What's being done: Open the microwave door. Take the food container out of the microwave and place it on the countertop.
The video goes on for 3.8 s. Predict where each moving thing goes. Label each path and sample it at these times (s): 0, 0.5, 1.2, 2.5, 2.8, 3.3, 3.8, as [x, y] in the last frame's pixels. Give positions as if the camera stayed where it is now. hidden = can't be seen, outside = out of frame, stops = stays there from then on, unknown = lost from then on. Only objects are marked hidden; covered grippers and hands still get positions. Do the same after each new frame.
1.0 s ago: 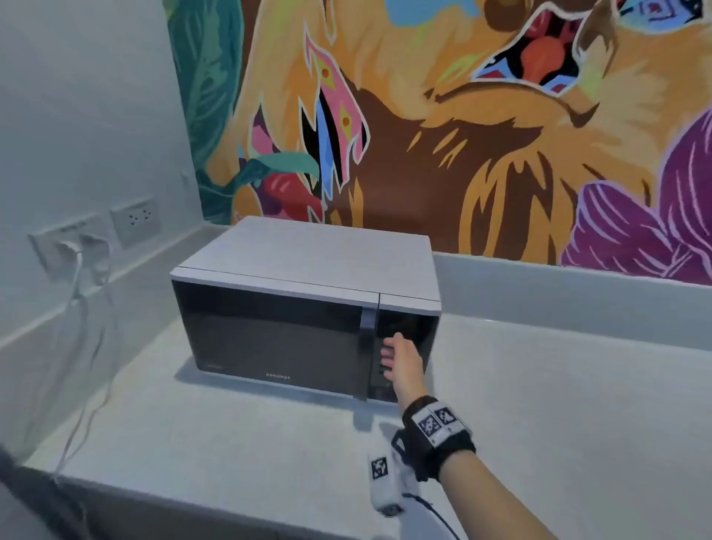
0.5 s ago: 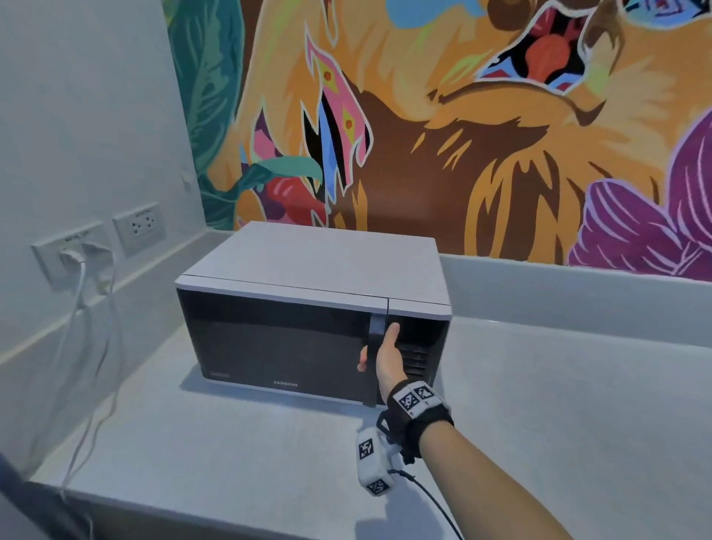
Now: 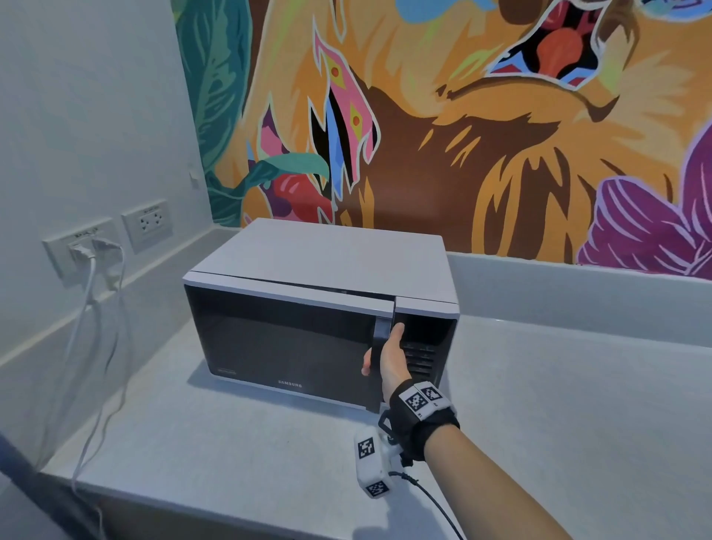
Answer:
microwave door: hidden hidden [195, 363] [153, 386] stops
round plastic food container: hidden hidden [326, 340] [312, 327] [306, 335] [426, 460] [569, 464]

